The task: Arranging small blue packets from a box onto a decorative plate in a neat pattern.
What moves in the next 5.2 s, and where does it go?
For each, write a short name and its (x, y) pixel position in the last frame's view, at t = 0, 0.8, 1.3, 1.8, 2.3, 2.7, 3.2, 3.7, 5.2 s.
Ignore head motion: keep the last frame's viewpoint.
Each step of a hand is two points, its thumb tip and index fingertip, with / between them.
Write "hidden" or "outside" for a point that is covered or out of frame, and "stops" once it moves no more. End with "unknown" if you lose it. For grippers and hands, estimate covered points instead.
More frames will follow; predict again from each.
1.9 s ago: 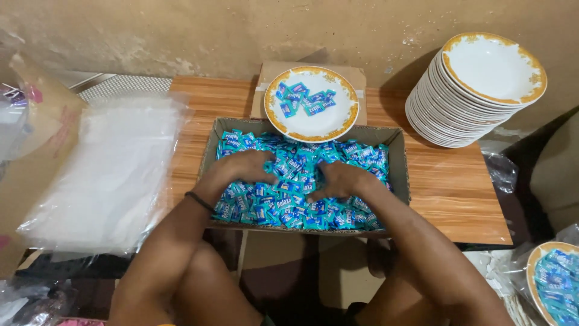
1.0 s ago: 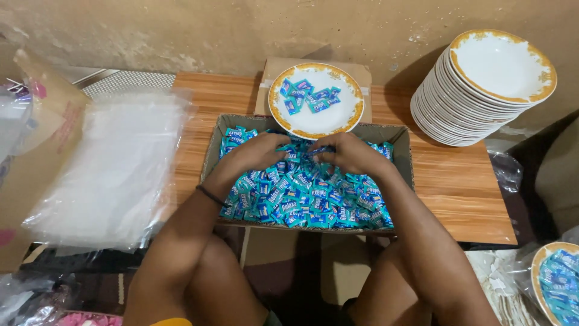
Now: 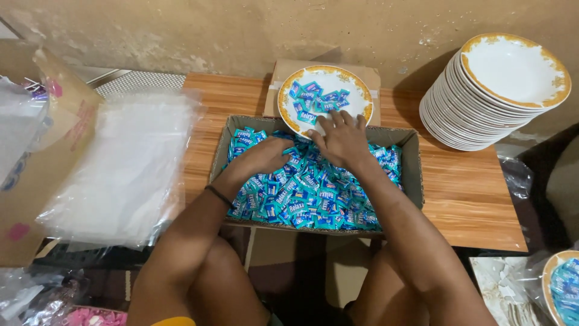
bunch of blue candy packets: (324, 116) (336, 102) hidden hidden hidden hidden hidden hidden hidden
bunch of blue candy packets: (289, 152) (299, 135) (324, 119) (304, 102) (309, 102) hidden hidden hidden hidden
left hand: (289, 158)/(296, 146) (301, 139)/(305, 130) (319, 133)/(328, 125) (320, 127)/(315, 113) (308, 129)/(310, 113) (273, 140)/(267, 136) (308, 177)/(305, 150) (296, 151)/(309, 141) (283, 145)/(281, 136)
right hand: (311, 128)/(318, 120) (332, 117)/(337, 100) (346, 123)/(337, 113) (337, 125)/(334, 117) (347, 117)/(347, 106) (341, 157)/(342, 158) (325, 168)/(316, 154) (331, 157)/(326, 158) (330, 158)/(326, 158)

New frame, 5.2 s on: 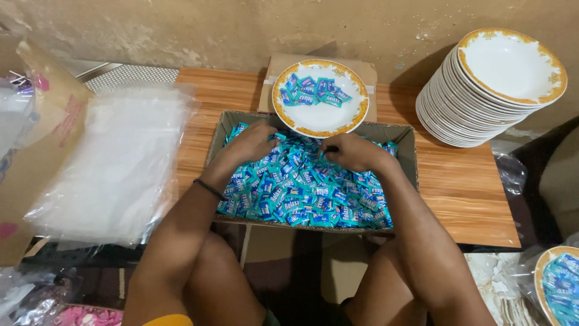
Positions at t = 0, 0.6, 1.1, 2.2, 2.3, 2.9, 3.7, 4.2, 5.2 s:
bunch of blue candy packets: (329, 150) (334, 109) (331, 104) (341, 99) stops
bunch of blue candy packets: hidden (281, 139) (279, 137) (309, 102) stops
bunch of blue candy packets: hidden hidden hidden hidden hidden hidden hidden (325, 154) (334, 123)
left hand: (278, 142)/(276, 132) (278, 146)/(283, 134) (274, 138)/(281, 132) (322, 126)/(304, 112) (317, 123)/(301, 108) (298, 124)/(297, 109) (302, 171)/(293, 143) (299, 158)/(303, 144) (279, 159)/(281, 148)
right hand: (326, 155)/(321, 154) (338, 113)/(327, 105) (329, 120)/(321, 115) (334, 125)/(328, 115) (334, 125)/(329, 114) (336, 120)/(337, 114) (316, 179)/(313, 153) (327, 160)/(316, 153) (332, 128)/(333, 120)

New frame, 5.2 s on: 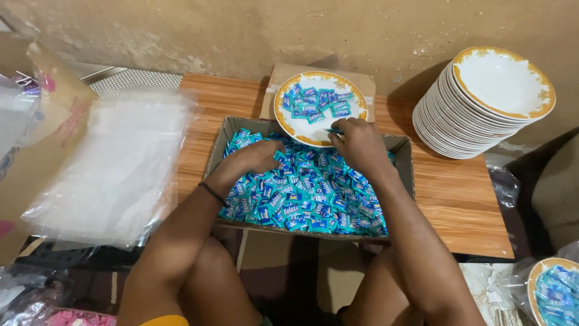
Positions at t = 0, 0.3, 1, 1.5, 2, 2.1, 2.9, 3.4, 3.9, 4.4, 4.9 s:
bunch of blue candy packets: (334, 131) (326, 122) (335, 110) (336, 112) (331, 114) (332, 112) (331, 114) hidden hidden hidden hidden
bunch of blue candy packets: hidden hidden (286, 144) (306, 115) (307, 110) (307, 109) (310, 112) hidden hidden hidden hidden
bunch of blue candy packets: hidden hidden hidden hidden hidden hidden hidden hidden hidden (314, 165) (326, 144)
left hand: (279, 165)/(281, 155) (281, 162)/(282, 155) (286, 150)/(289, 140) (307, 128)/(308, 110) (322, 137)/(309, 122) (321, 136)/(305, 120) (316, 142)/(308, 123) (285, 153)/(278, 155) (291, 184)/(294, 161) (286, 165)/(288, 159) (278, 158)/(280, 155)
right hand: (332, 136)/(333, 129) (328, 132)/(326, 129) (329, 126)/(334, 105) (333, 130)/(336, 107) (331, 138)/(325, 124) (332, 138)/(328, 122) (340, 135)/(333, 122) (315, 180)/(310, 174) (310, 180)/(303, 172) (310, 172)/(305, 165) (329, 146)/(323, 139)

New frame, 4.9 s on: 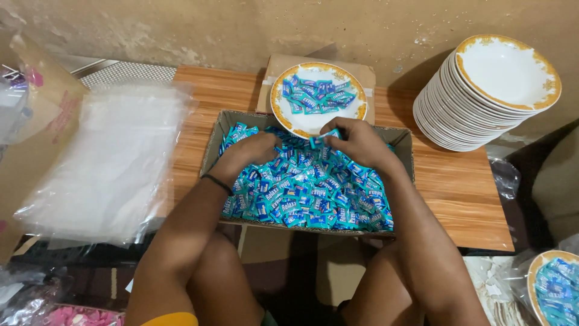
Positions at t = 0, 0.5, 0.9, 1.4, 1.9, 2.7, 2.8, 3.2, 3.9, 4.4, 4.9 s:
bunch of blue candy packets: (324, 138) (329, 117) (328, 119) (322, 116) (325, 113) (328, 108) (328, 107) (332, 105) hidden hidden hidden
bunch of blue candy packets: hidden hidden (276, 144) (292, 142) (309, 118) (303, 110) (303, 108) (297, 103) (297, 111) stops
left hand: (275, 152)/(277, 150) (276, 152)/(277, 149) (274, 149)/(276, 144) (296, 136)/(302, 129) (307, 127)/(307, 125) (319, 137)/(305, 118) (319, 136)/(304, 117) (311, 126)/(297, 112) (302, 130)/(304, 118) (286, 166)/(285, 162) (297, 172)/(294, 170)
right hand: (328, 140)/(321, 133) (346, 114)/(337, 105) (343, 120)/(335, 115) (324, 127)/(323, 122) (324, 128)/(321, 122) (327, 124)/(325, 118) (326, 125)/(326, 118) (331, 124)/(332, 115) (326, 125)/(329, 114) (317, 176)/(306, 157) (313, 174)/(308, 163)

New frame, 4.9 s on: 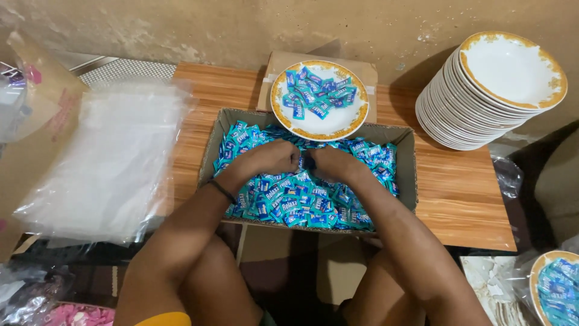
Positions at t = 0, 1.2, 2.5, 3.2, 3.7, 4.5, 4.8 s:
bunch of blue candy packets: hidden (313, 155) (331, 120) (334, 112) (337, 105) hidden hidden
bunch of blue candy packets: hidden hidden hidden (284, 148) (290, 146) (313, 115) (314, 113)
left hand: (299, 170)/(295, 168) (286, 161)/(287, 147) (281, 160)/(287, 152) (284, 155)/(285, 153) (292, 150)/(301, 150) (319, 140)/(319, 132) (314, 131)/(309, 116)
right hand: (314, 172)/(309, 161) (304, 163)/(309, 163) (336, 121)/(335, 115) (323, 124)/(329, 116) (328, 120)/(332, 110) (337, 122)/(331, 116) (332, 122)/(332, 113)

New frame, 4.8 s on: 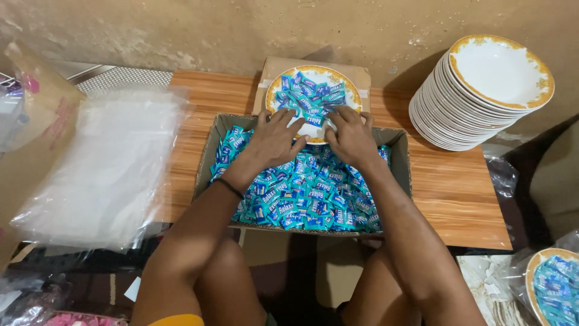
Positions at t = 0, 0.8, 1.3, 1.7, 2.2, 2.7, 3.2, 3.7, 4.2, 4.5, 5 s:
bunch of blue candy packets: hidden hidden hidden hidden hidden (305, 157) (308, 161) (315, 120) (310, 125) (317, 122) (330, 110)
bunch of blue candy packets: hidden hidden hidden hidden hidden hidden hidden hidden (281, 160) (279, 161) (307, 128)
left hand: (309, 135)/(304, 121) (296, 128)/(289, 121) (280, 154)/(267, 154) (301, 180)/(294, 156) (292, 159)/(294, 152) (286, 154)/(287, 153) (291, 151)/(287, 149) (279, 158)/(286, 156) (273, 160)/(281, 159) (270, 164)/(276, 161) (306, 132)/(315, 117)
right hand: (327, 126)/(326, 117) (341, 117)/(345, 116) (339, 162)/(350, 160) (316, 171)/(322, 166) (317, 163)/(311, 154) (313, 162)/(304, 152) (312, 170)/(305, 168) (317, 128)/(309, 119) (306, 134)/(313, 130) (318, 126)/(327, 117) (318, 123)/(329, 99)

